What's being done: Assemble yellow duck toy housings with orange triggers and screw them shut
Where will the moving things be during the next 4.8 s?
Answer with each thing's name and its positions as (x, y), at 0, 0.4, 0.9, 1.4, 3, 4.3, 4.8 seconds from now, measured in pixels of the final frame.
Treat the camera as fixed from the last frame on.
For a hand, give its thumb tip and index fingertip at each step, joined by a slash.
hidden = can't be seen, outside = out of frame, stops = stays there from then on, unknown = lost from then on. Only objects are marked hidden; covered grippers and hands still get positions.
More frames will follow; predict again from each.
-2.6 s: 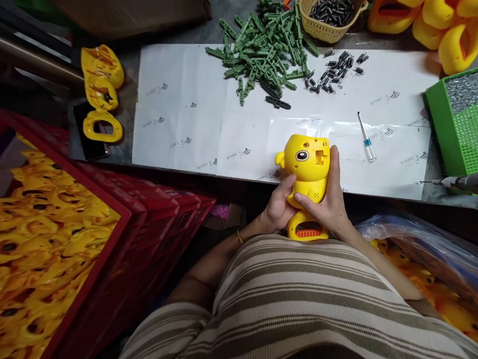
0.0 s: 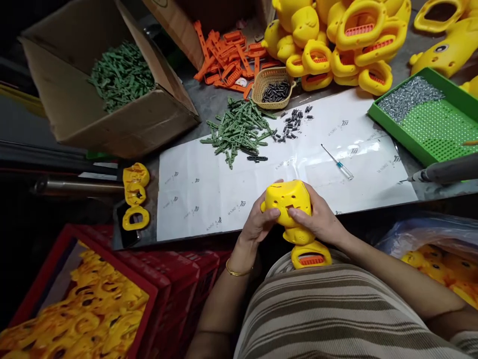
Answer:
small blue-handled screwdriver: (338, 164) (338, 164) (338, 164) (338, 164) (319, 186) (309, 192) (309, 190)
left hand: (279, 211)/(281, 185) (287, 211)/(290, 189) (290, 217)/(288, 186) (286, 214)/(284, 187) (285, 206)/(283, 189) (289, 206)/(289, 194) (290, 206)/(290, 197)
right hand: (289, 210)/(289, 188) (295, 211)/(302, 183) (302, 210)/(305, 180) (297, 201)/(296, 185) (327, 183)/(322, 187) (308, 192)/(302, 195) (305, 191)/(306, 195)

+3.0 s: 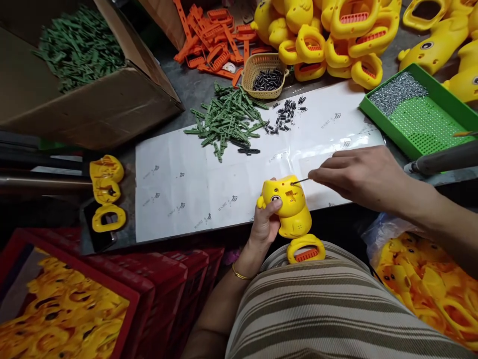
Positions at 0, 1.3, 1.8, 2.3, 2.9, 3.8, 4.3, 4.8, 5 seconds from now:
assembled yellow duck toy: (293, 214) (293, 217) (293, 217) (295, 217) (295, 220) (302, 220) (305, 207) (303, 205) (279, 190)
small blue-handled screwdriver: (314, 177) (303, 184) (303, 183) (306, 185) (337, 158) (342, 161) stops
left hand: (280, 199)/(277, 182) (283, 198)/(283, 186) (285, 199)/(284, 190) (288, 197)/(285, 191) (283, 212)/(278, 182) (296, 207)/(288, 185) (315, 223)/(306, 201) (319, 222)/(307, 211) (285, 197)/(287, 190)
right hand: (322, 174)/(317, 179) (305, 183)/(297, 186) (301, 182)/(301, 187) (306, 184)/(310, 195) (323, 163)/(323, 146) (305, 175)/(295, 170) (321, 152)/(302, 157) (324, 167)/(290, 169) (313, 169)/(289, 174)

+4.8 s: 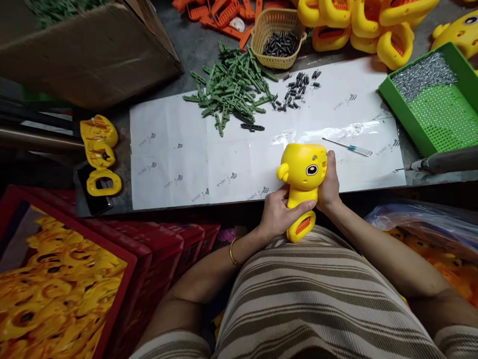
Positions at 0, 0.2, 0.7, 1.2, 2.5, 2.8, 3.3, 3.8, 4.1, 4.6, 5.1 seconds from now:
assembled yellow duck toy: (302, 188) (280, 169) (279, 120) (299, 108) (291, 177) (295, 185) (300, 178) (301, 170) (278, 155) (275, 116) (264, 92)
left hand: (317, 206)/(306, 194) (287, 176)/(288, 171) (287, 170)/(287, 177) (302, 146)/(301, 146) (303, 200)/(295, 166) (283, 183)/(284, 154) (263, 155)/(269, 173) (292, 150)/(288, 160) (296, 164)/(294, 172) (266, 116)/(290, 129) (277, 111)/(283, 125)
right hand: (331, 150)/(293, 151) (319, 150)/(292, 156) (303, 150)/(299, 169) (353, 113)/(319, 138) (313, 187)/(308, 138) (319, 197)/(304, 152) (327, 141)/(304, 141) (332, 117)/(300, 130) (318, 130)/(292, 149) (294, 142)/(294, 127) (303, 126)/(297, 128)

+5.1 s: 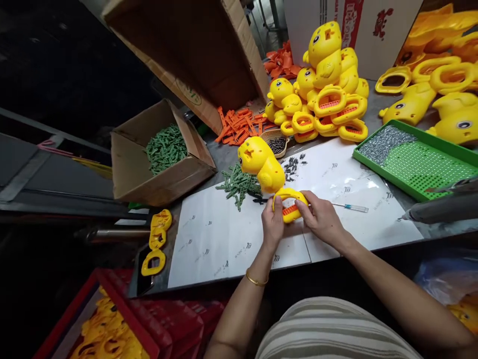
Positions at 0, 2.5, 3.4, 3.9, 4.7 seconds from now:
assembled yellow duck toy: (270, 177) (261, 126) stops
yellow duck half shell: hidden (275, 186) (279, 242) (279, 242) (298, 253)
dark green plastic lever: hidden hidden (261, 207) (238, 224) (279, 229)
dark green plastic lever: hidden hidden hidden (259, 195) (316, 203)
left hand: (276, 197)/(285, 200) (242, 168)/(273, 182) (264, 209)/(267, 207) (243, 218)/(248, 216) (290, 229)/(283, 232)
right hand: (296, 204)/(295, 202) (346, 228)/(344, 207) (276, 199)/(272, 199) (265, 198)/(260, 193) (315, 213)/(308, 197)

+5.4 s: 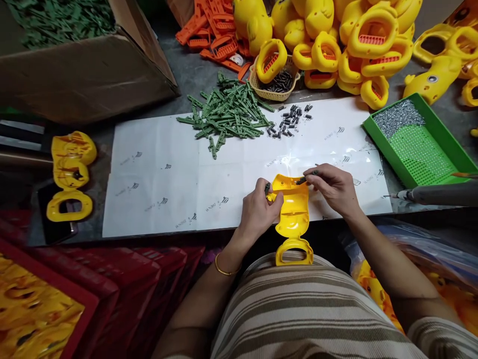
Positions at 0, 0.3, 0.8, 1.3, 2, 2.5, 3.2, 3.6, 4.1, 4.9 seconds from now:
yellow duck half shell: (292, 216) (291, 216) (291, 214) (288, 218) (291, 219) (290, 217) (281, 221) (278, 207) (281, 214) (288, 208)
dark green plastic lever: (267, 187) (267, 188) (268, 188) (240, 194) (274, 182) (276, 182) (271, 177) stops
dark green plastic lever: (302, 181) (300, 179) (296, 180) (292, 186) (294, 187) (290, 183) (286, 177) stops
orange plastic trigger: hidden hidden hidden hidden hidden hidden hidden (207, 37) (217, 79) (326, 186)
left hand: (279, 194)/(269, 194) (278, 194)/(268, 194) (279, 194)/(270, 194) (244, 177)/(251, 183) (279, 184)/(278, 177) (278, 184)/(280, 180) (225, 96)/(232, 97) (229, 60)/(222, 52) (236, 137)/(237, 123) (305, 237)/(313, 225)
right hand: (307, 175)/(302, 176) (301, 178)/(297, 177) (297, 181)/(295, 180) (296, 189)/(290, 183) (296, 189)/(290, 183) (291, 186)/(287, 179) (285, 191)/(285, 169) (287, 188)/(286, 170) (303, 177)/(305, 151) (332, 172)/(318, 144)

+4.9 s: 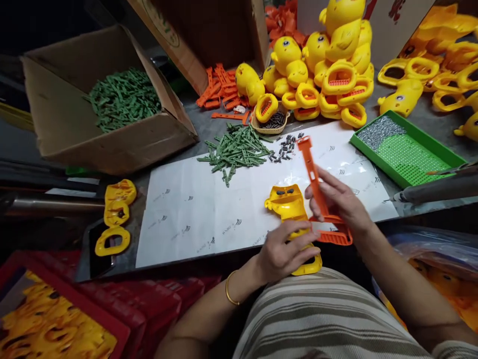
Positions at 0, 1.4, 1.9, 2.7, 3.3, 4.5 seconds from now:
yellow duck half shell: (294, 221) (303, 225) (301, 228) (303, 229) (305, 229) (304, 234)
dark green plastic lever: (280, 192) (280, 200) stops
orange plastic trigger: (320, 197) (311, 230) (307, 236) stops
small black spring: hidden hidden hidden (297, 160) (302, 172) (292, 212)
left hand: (312, 246)/(315, 233) (281, 204)/(282, 192) (293, 207)/(285, 190) (290, 204)/(281, 187) (293, 205)/(286, 193) (290, 212)/(285, 204)
right hand: (322, 186)/(309, 165) (308, 227)/(297, 212) (305, 240)/(304, 229) (298, 163)/(293, 162) (303, 174)/(300, 172) (296, 216)/(293, 208)

